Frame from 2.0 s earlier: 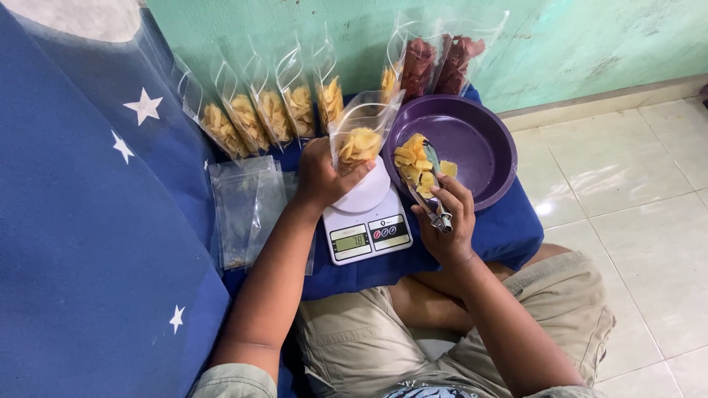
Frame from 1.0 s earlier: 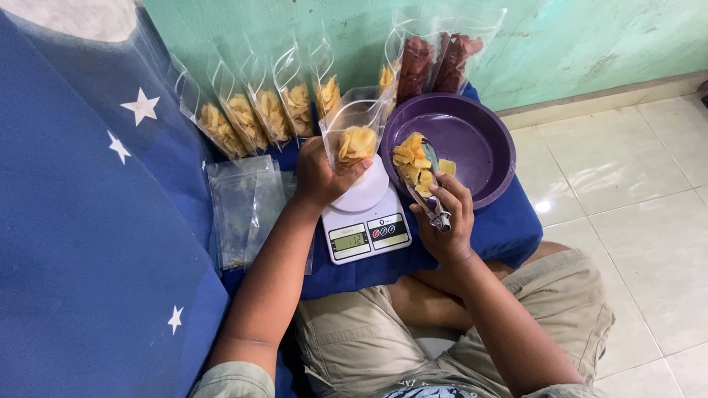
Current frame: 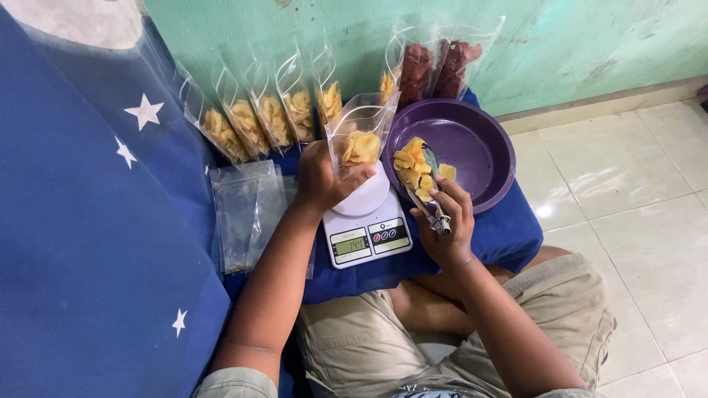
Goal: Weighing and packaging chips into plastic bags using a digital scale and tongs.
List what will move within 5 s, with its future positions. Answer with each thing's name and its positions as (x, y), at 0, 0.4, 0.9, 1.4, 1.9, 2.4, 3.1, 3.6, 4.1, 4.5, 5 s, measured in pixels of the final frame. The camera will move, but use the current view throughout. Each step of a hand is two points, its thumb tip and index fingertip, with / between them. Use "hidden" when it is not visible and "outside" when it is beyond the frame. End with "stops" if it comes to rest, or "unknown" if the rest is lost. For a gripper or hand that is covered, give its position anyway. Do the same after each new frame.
metal tongs: (428, 195) (427, 192) (426, 193) (426, 193) (431, 191) (447, 179) (423, 192) (427, 189) stops
left hand: (381, 173)/(354, 142) (372, 166)/(348, 145) (375, 173)/(350, 159) (378, 177)/(350, 160) (380, 175)/(350, 161) (379, 176)/(349, 162) (381, 178)/(354, 163) (380, 176)/(354, 160) (378, 175)/(353, 157) (379, 173)/(350, 156) (381, 173)/(352, 137)
right hand: (410, 207)/(431, 190) (409, 206)/(430, 191) (410, 206)/(430, 190) (411, 206)/(431, 190) (411, 204)/(433, 188) (428, 196)/(438, 184) (404, 207)/(407, 184) (395, 214)/(412, 182) (411, 206)/(439, 175) (382, 168)/(390, 119) (368, 171)/(357, 133)

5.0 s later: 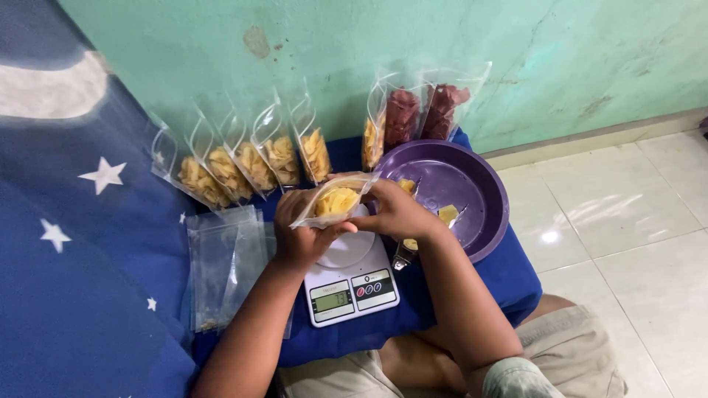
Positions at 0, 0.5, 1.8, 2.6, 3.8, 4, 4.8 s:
clear zip bag of yellow chips: (335, 201) (334, 198) (345, 193) (344, 194) (339, 187) (337, 184) (332, 174)
left hand: (358, 232)/(331, 191) (351, 225)/(334, 187) (338, 233)/(329, 172) (343, 230)/(331, 205) (345, 219)/(327, 199) (348, 215)/(326, 199) (354, 222)/(327, 195)
right hand: (348, 225)/(337, 185) (348, 222)/(343, 186) (349, 231)/(341, 187) (346, 218)/(339, 185) (345, 216)/(341, 175) (342, 211)/(340, 171) (345, 207)/(346, 182)

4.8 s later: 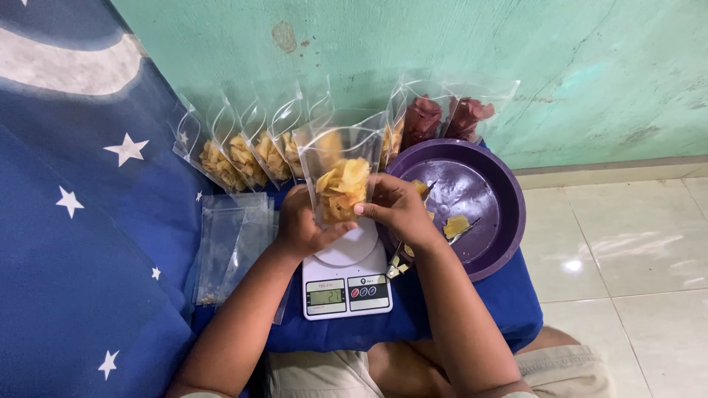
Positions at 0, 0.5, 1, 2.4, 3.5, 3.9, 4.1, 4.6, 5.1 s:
clear zip bag of yellow chips: (342, 177) (344, 180) (339, 191) (344, 192) (347, 192) (339, 194) (339, 193) (341, 193) (352, 193)
right hand: (351, 212)/(355, 186) (350, 215)/(352, 187) (348, 225)/(351, 182) (347, 226)/(349, 178) (347, 225)/(351, 175) (343, 231)/(350, 175) (346, 225)/(349, 191) stops

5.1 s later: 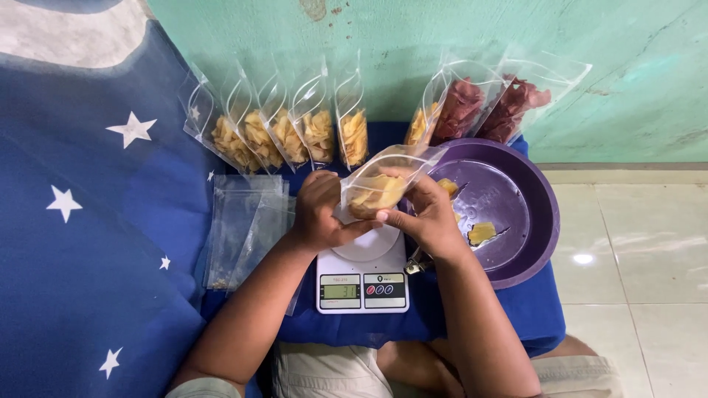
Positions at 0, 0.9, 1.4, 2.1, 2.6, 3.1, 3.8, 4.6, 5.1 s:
clear zip bag of yellow chips: (379, 187) (374, 185) (370, 189) (368, 189) (367, 189) (366, 190) (377, 201) stops
left hand: (385, 226)/(355, 198) (383, 232)/(361, 200) (375, 225)/(357, 201) (369, 219)/(357, 199) (369, 221)/(355, 201) (370, 222)/(355, 204) (335, 248)/(372, 194) (339, 243)/(372, 194) (342, 242)/(374, 189)
right hand: (369, 223)/(381, 171) (368, 217)/(378, 170) (364, 223)/(372, 170) (365, 223)/(371, 173) (364, 224)/(369, 176) (365, 225)/(371, 175) (373, 234)/(375, 184) stops

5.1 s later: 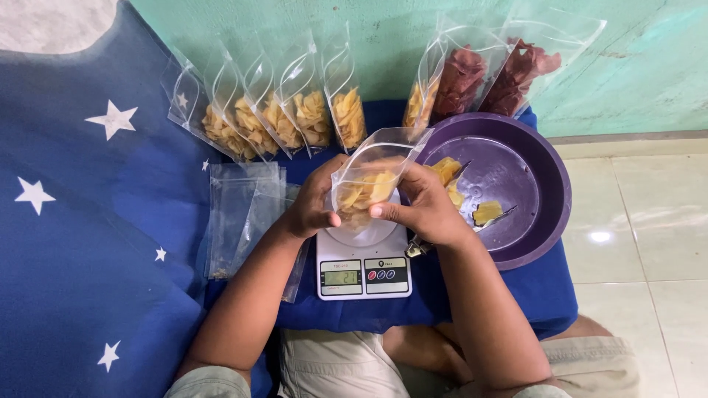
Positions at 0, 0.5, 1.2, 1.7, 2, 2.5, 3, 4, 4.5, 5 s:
clear zip bag of yellow chips: (368, 182) (368, 182) (369, 182) (370, 182) (372, 177) (373, 183) (370, 195) (359, 163) (360, 158) (355, 158)
left hand: (335, 230)/(368, 173) (334, 231)/(370, 172) (334, 226)/(371, 165) (335, 225)/(373, 163) (338, 223)/(364, 169) (381, 199)/(364, 160) (373, 189)/(360, 155) (375, 209)/(359, 175) (353, 217)/(349, 173) (359, 205)/(348, 180)
right hand: (368, 217)/(367, 166) (368, 216)/(367, 167) (369, 217)/(367, 169) (368, 216)/(367, 166) (368, 212)/(368, 163) (364, 216)/(373, 147) (369, 198)/(368, 161) (363, 203)/(371, 162) (365, 190)/(375, 165) (358, 188)/(373, 170)

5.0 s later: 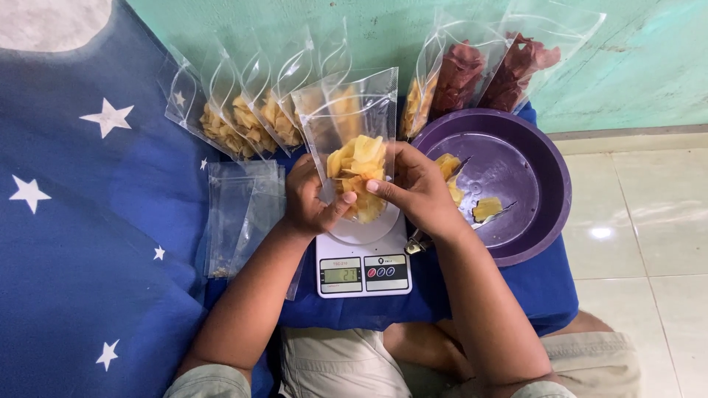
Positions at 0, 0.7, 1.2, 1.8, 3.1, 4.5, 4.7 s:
left hand: (358, 202)/(347, 177) (337, 179)/(344, 180) (338, 181)/(341, 181) (346, 188)/(345, 171) (371, 188)/(343, 155) (368, 178)/(355, 141) (372, 182)/(355, 138)
right hand: (357, 185)/(372, 167) (375, 170)/(369, 153) (373, 170)/(368, 147) (379, 168)/(388, 145) (383, 166)/(398, 143) (368, 178)/(385, 129) (368, 180)/(384, 126)

